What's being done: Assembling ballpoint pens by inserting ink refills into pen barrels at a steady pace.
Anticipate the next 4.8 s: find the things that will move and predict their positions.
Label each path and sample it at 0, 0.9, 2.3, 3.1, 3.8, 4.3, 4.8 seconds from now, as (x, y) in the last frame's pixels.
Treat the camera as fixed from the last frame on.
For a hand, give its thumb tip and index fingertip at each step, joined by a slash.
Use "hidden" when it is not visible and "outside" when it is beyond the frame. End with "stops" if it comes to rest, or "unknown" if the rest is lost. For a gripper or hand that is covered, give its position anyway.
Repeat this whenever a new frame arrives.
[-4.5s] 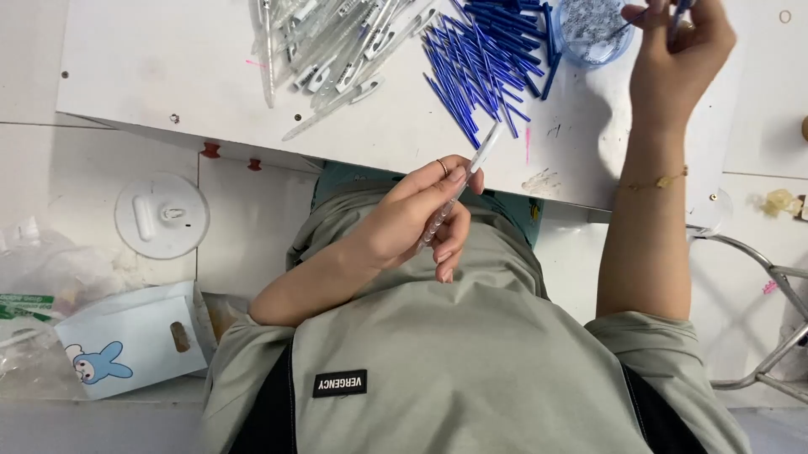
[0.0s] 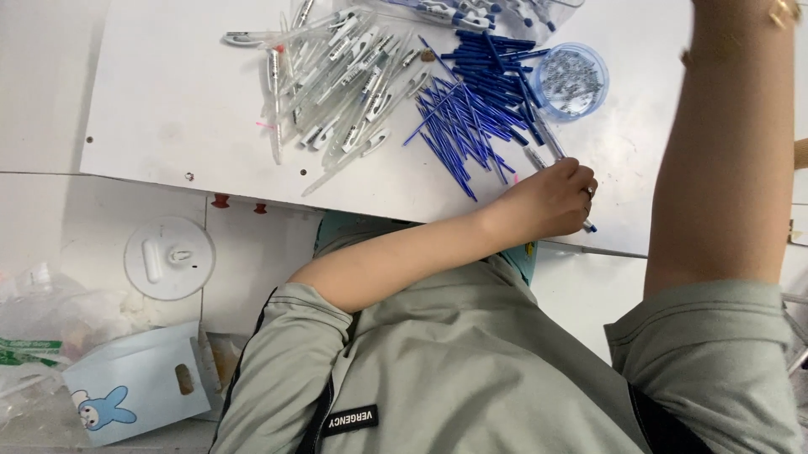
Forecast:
bunch of assembled blue pens: (555, 166) (624, 167) (602, 174) stops
clear pen with white clip: hidden hidden (582, 199) (623, 173) hidden hidden hidden
blue ink refill: hidden hidden hidden (527, 176) hidden hidden (498, 73)
clear pen with white clip: hidden hidden (623, 142) (599, 145) (661, 102) hidden hidden
left hand: (554, 197)/(567, 204) (588, 145)/(586, 146) (522, 222)/(517, 217) (453, 187)/(451, 187) (543, 87)/(531, 100) (548, 68)/(540, 82) (478, 73)/(468, 82)
right hand: (684, 15)/(676, 28) (600, 175)/(626, 137) (593, 165)/(576, 185) (602, 157)/(566, 163) (654, 61)/(631, 66) (578, 58)/(591, 71) (595, 56)/(608, 79)

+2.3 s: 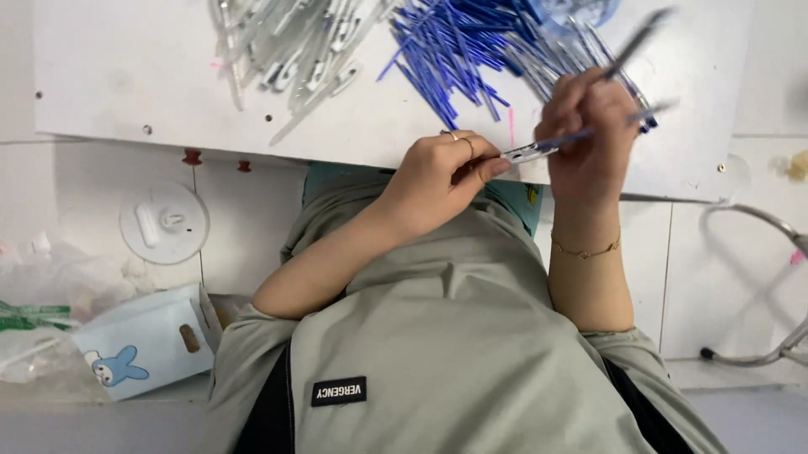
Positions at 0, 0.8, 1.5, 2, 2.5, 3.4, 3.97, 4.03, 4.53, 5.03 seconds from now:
clear pen with white clip: (574, 135) (628, 101) hidden hidden hidden outside (524, 5) (525, 4) (553, 29) (583, 55)
blue ink refill: hidden (510, 111) hidden hidden outside hidden hidden hidden hidden hidden
clear pen with white clip: (625, 57) (600, 67) (680, 4) hidden hidden outside (500, 0) outside outside (536, 81)
left hand: (507, 167)/(502, 162) (425, 130)/(424, 130) outside/(517, 17) outside outside/(445, 1) (372, 87)/(388, 63) (373, 102)/(386, 75) (375, 105)/(391, 67) (435, 14)/outside unknown
right hand: (587, 90)/(567, 119) (603, 83)/(559, 94) outside outside outside outside/(553, 21) (504, 16)/(539, 43) (502, 16)/(534, 46) outside (556, 68)/(555, 109)

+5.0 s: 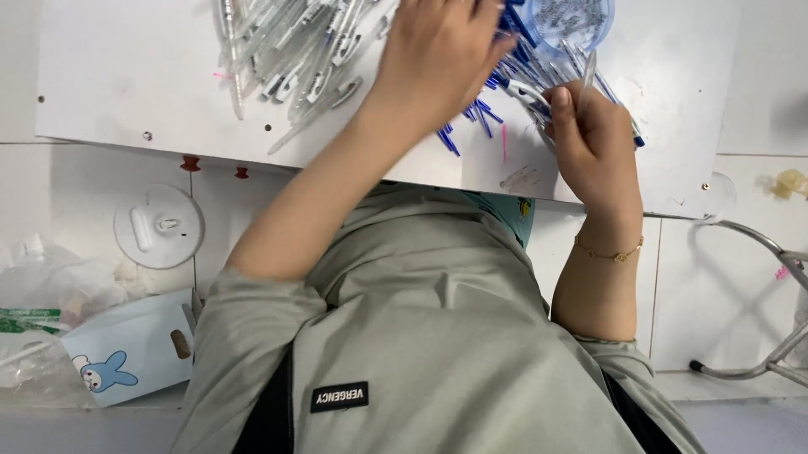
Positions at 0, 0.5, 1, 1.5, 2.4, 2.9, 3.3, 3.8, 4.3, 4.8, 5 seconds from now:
clear pen with white clip: (587, 78) (583, 82) (525, 120) hidden hidden hidden hidden hidden hidden hidden hidden
clear pen with white clip: (540, 101) (534, 101) (486, 86) (491, 96) (441, 179) (448, 184) (445, 192) (330, 140) (343, 134) (374, 149) (374, 152)
blue pen with white clip: hidden hidden hidden hidden hidden hidden hidden (601, 79) (596, 113) (560, 108) (558, 111)
right hand: (560, 90)/(558, 129) (553, 91)/(567, 135) (530, 99)/(489, 64) (463, 131)/(537, 42) (453, 173)/(439, 176) (454, 182)/(439, 173) (488, 161)/(479, 144) (601, 88)/(608, 77) (586, 109)/(593, 114) (551, 106)/(550, 113) (549, 106)/(550, 113)

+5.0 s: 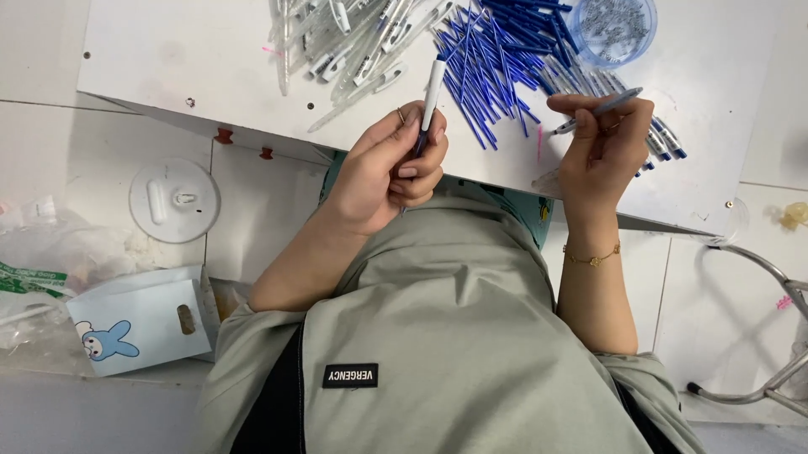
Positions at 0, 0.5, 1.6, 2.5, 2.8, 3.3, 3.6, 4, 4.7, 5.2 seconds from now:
clear pen with white clip: (423, 130) (432, 143) (404, 179) (512, 165) (481, 199) (446, 177) (443, 181) (441, 180) (441, 186) (485, 224)
blue pen with white clip: (598, 110) (599, 117) (514, 180) (633, 174) (642, 173) (529, 225) (530, 231) (522, 237) (577, 264) (543, 191)
left hand: (417, 116)/(437, 139) (430, 125)/(447, 150) (426, 189)/(456, 188) (481, 181)/(482, 160) (493, 208)/(497, 188) (430, 130)/(448, 152) (436, 144)/(446, 164) (433, 141)/(448, 167) (450, 144)/(471, 161) (492, 198)/(499, 230)
right hand: (590, 105)/(591, 111) (589, 154)/(593, 131) (507, 191)/(502, 149) (586, 146)/(592, 148) (615, 171)/(603, 167) (480, 207)/(496, 202) (479, 205)/(495, 204) (469, 208)/(484, 207) (536, 239)/(521, 211) (496, 185)/(531, 220)

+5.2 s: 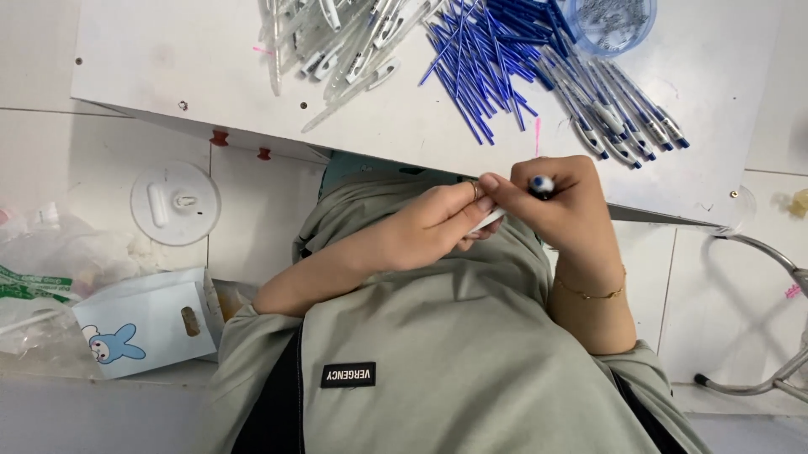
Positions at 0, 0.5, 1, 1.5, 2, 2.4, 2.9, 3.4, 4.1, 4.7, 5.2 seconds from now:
clear pen with white clip: (482, 221) (482, 226) (482, 220) (494, 215) (477, 221) (476, 220) (465, 230) (462, 232) (427, 184) (458, 201) (449, 198)
blue pen plunger: hidden hidden (509, 198) (511, 204) (524, 193) (516, 198) (512, 209) (526, 212) hidden hidden hidden
blue ink refill: hidden hidden hidden hidden hidden hidden hidden hidden (415, 201) (479, 133) (663, 29)
blue pen with white clip: (542, 185) (529, 197) (554, 164) (548, 180) (571, 203) (577, 227) (577, 237) (620, 251) (588, 19) (534, 101) (684, 27)
left hand: (489, 194)/(497, 226) (489, 202)/(495, 230) (488, 195)/(496, 228) (497, 206)/(483, 218) (492, 194)/(481, 230) (494, 192)/(472, 226) (488, 200)/(456, 234) (488, 204)/(459, 240) (454, 127)/(456, 161) (473, 144)/(486, 164) (474, 146)/(483, 174)
right hand: (493, 180)/(530, 216) (491, 195)/(513, 225) (513, 181)/(513, 198) (508, 182)/(529, 222) (523, 192)/(519, 193) (522, 180)/(513, 189) (517, 192)/(512, 206) (569, 185)/(561, 209) (561, 2)/(569, 10) (484, 111)/(469, 134) (619, 44)/(598, 48)

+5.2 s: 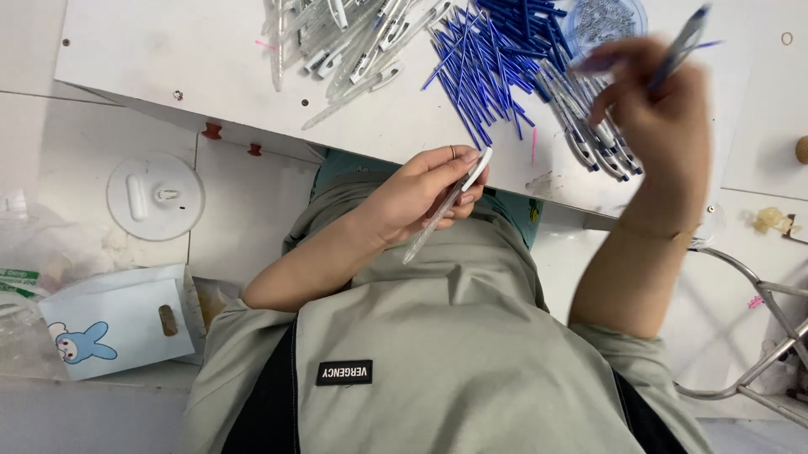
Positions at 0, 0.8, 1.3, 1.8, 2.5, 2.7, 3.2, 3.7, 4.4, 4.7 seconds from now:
blue pen with white clip: (675, 53) (614, 20) (494, 63) (639, 121) (613, 180) (481, 251) (634, 217) (559, 248) (542, 260) (556, 286)
blue pen with white clip: hidden hidden hidden hidden (413, 106) (469, 193) (493, 199) (485, 181) (473, 178) (492, 190)
right hand: (615, 65)/(596, 67) (615, 45)/(588, 27) (504, 68)/(495, 59) (621, 113)/(647, 159) (641, 184)/(614, 168) (572, 218)/(532, 235) (709, 199)/(540, 204) (519, 207)/(525, 213) (498, 212)/(495, 204) (524, 222)/(509, 216)

